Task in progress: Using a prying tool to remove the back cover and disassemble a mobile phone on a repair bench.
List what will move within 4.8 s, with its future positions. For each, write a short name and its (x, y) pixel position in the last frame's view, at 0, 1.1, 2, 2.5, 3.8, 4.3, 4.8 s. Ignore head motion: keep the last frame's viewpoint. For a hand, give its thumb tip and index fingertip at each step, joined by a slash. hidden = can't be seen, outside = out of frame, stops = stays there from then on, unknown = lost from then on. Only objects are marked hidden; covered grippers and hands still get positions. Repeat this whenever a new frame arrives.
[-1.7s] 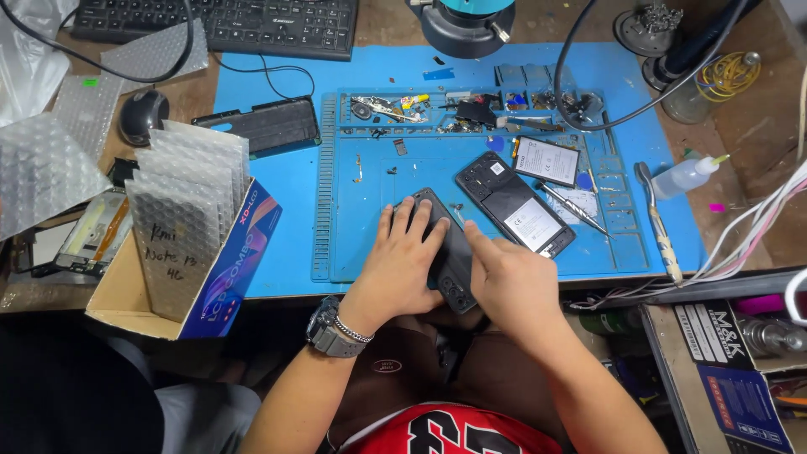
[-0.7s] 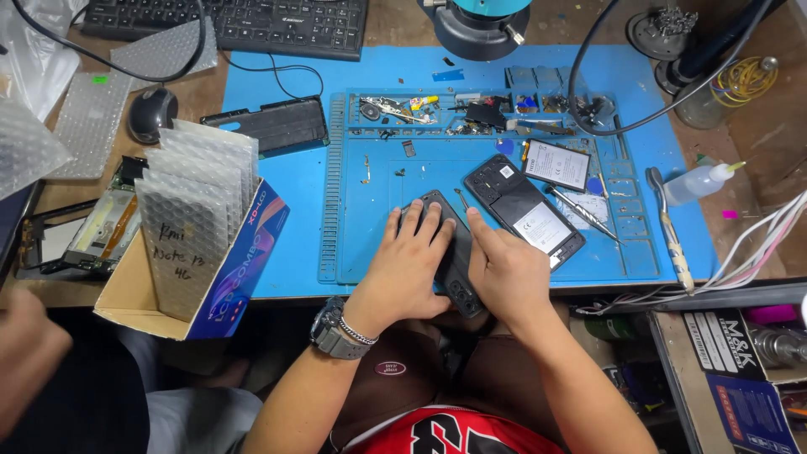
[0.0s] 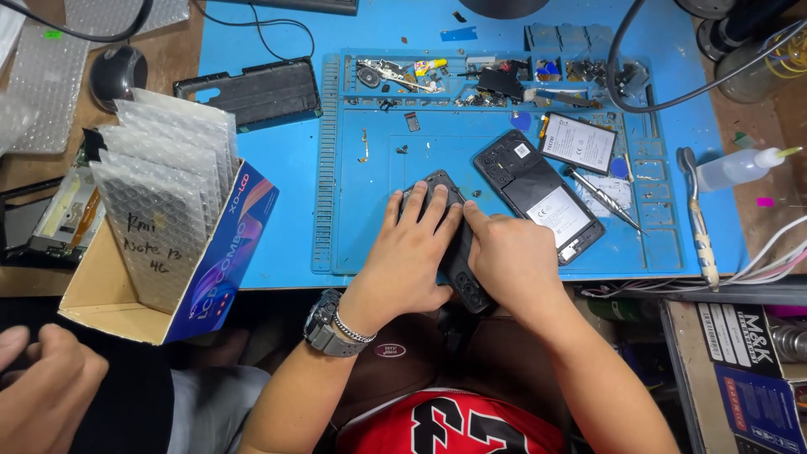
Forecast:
thin metal prying tool: (467, 203) hidden (464, 204) (448, 176) (452, 169) (454, 176) (456, 182)
right hand: (481, 228)/(469, 213) (475, 221)/(460, 205) (477, 231)/(466, 215) (465, 202)/(454, 192) (466, 200)/(456, 181) (468, 202)/(453, 195) (471, 209)/(460, 188)

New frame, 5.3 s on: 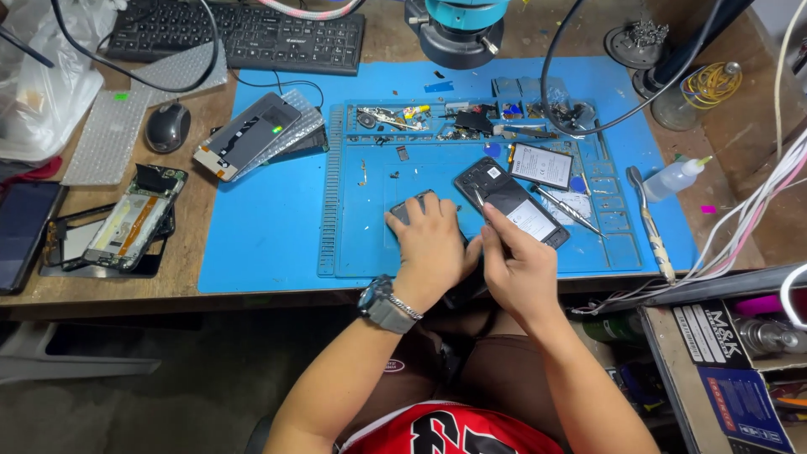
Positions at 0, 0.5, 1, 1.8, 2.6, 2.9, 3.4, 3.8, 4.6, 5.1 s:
dark grey phone with back cover: (429, 240) (411, 243) (397, 243) (395, 242) (390, 231) stops
thin metal prying tool: (483, 204) (476, 244) (462, 241) (477, 222) (461, 232) (481, 218) (463, 237) stops
left hand: (482, 240)/(443, 221) (420, 271)/(445, 237) (424, 267)/(442, 242) (418, 269)/(440, 243) (416, 256)/(446, 236) stops
right hand: (490, 230)/(486, 209) (493, 266)/(481, 246) (476, 262)/(465, 252) (490, 252)/(479, 229) (480, 254)/(467, 243) (496, 247)/(485, 224) (483, 263)/(472, 249) stops

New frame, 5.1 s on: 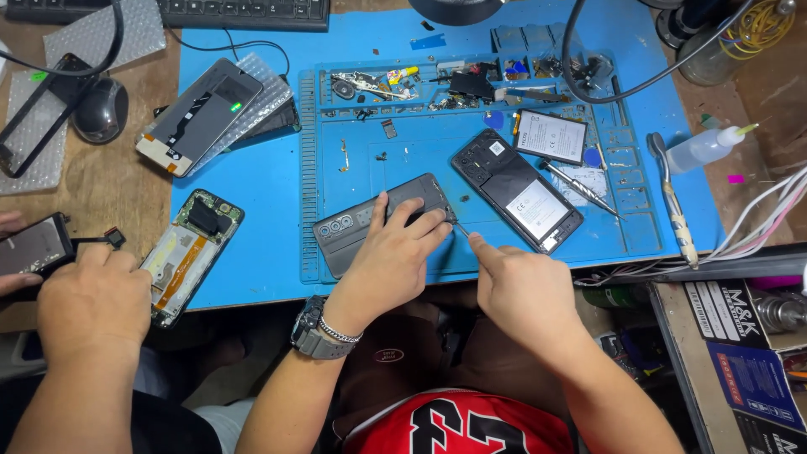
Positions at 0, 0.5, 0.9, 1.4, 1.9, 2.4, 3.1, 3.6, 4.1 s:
thin metal prying tool: (465, 231) (460, 222) (463, 233) (461, 215) (462, 228) (457, 215) (460, 219) (461, 204) (458, 216)
right hand: (488, 262)/(474, 247) (481, 248)/(467, 232) (484, 261)/(470, 248) (479, 240)/(466, 227) (484, 255)/(470, 241) (479, 239)/(463, 226) (486, 240)/(471, 232) (479, 234)/(465, 215) (478, 238)/(465, 230)

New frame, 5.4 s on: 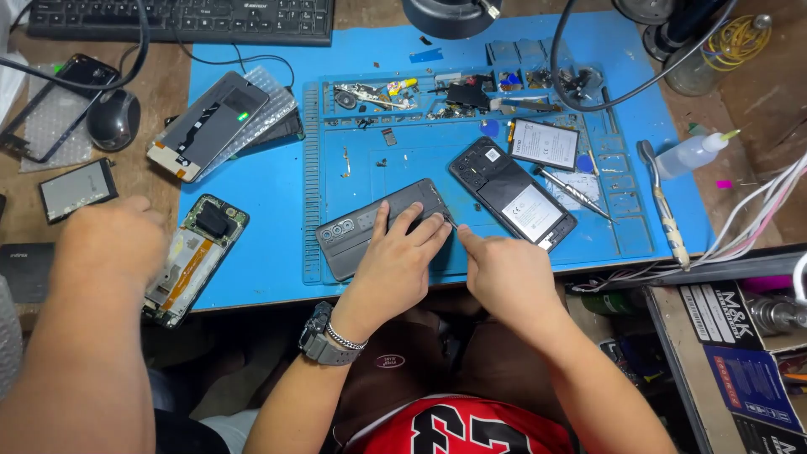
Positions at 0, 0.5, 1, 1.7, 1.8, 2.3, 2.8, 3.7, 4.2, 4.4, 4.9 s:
thin metal prying tool: (455, 226) (455, 229) (455, 221) (455, 225) (455, 222) (452, 212) (447, 207) (448, 207) (455, 210) (450, 209) (452, 192)
right hand: (476, 250)/(462, 238) (478, 257)/(463, 242) (476, 248)/(463, 234) (474, 255)/(460, 239) (471, 249)/(459, 232) (469, 243)/(457, 223) (464, 232)/(453, 218) (463, 231)/(454, 219) (474, 237)/(463, 228) (470, 235)/(457, 224) (463, 221)/(455, 202)

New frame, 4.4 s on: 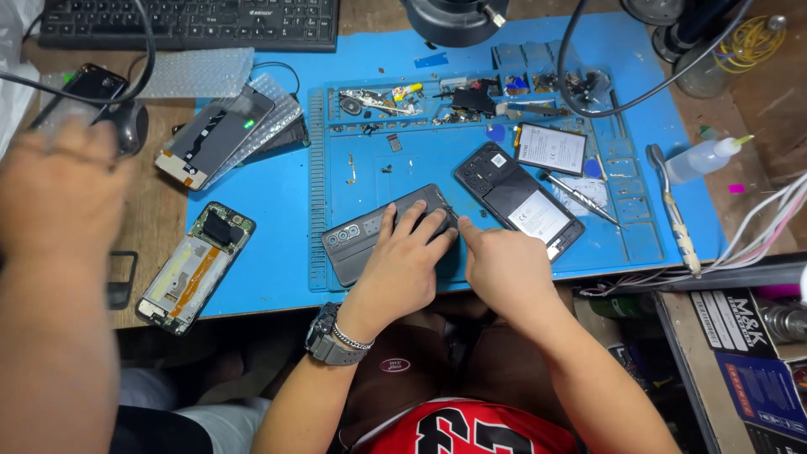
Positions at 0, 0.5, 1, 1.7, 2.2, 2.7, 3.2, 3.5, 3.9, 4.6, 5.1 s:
thin metal prying tool: (456, 216) (458, 198) (453, 212) (458, 201) (448, 204) (459, 199) (448, 201) (451, 189) (448, 211) (452, 214) (443, 199)
right hand: (476, 242)/(463, 230) (469, 228)/(462, 208) (473, 241)/(460, 227) (476, 230)/(464, 212) (470, 226)/(457, 216) (476, 229)/(464, 209) (472, 219)/(453, 209) (469, 219)/(459, 196) (473, 231)/(457, 222) (476, 236)/(459, 224) (462, 224)/(447, 209)

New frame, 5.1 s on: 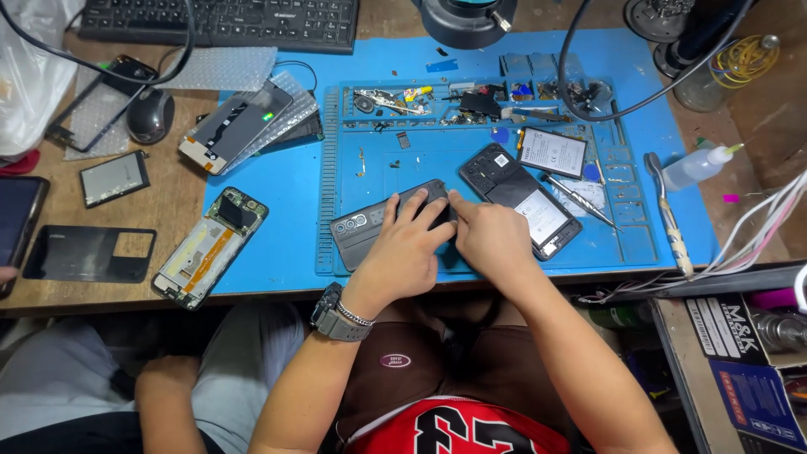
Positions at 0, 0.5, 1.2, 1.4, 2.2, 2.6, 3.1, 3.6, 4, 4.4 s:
thin metal prying tool: (448, 193) (450, 196) (471, 180) (458, 205) (454, 197) (455, 187) (462, 205) (460, 200) (471, 201) (485, 255)
left hand: (427, 257)/(457, 232) (426, 258)/(456, 233) (423, 262)/(450, 241) (425, 258)/(451, 239) (428, 253)/(455, 235) (425, 255)/(445, 247) (424, 255)/(437, 251) (425, 255)/(438, 252) (425, 257)/(442, 248) (445, 250)/(453, 224)
right hand: (464, 217)/(451, 203) (465, 223)/(453, 204) (483, 212)/(474, 186) (473, 229)/(462, 217) (473, 219)/(459, 210) (473, 214)/(459, 194) (480, 230)/(467, 216) (487, 228)/(467, 211) (489, 228)/(476, 209) (496, 273)/(489, 264)

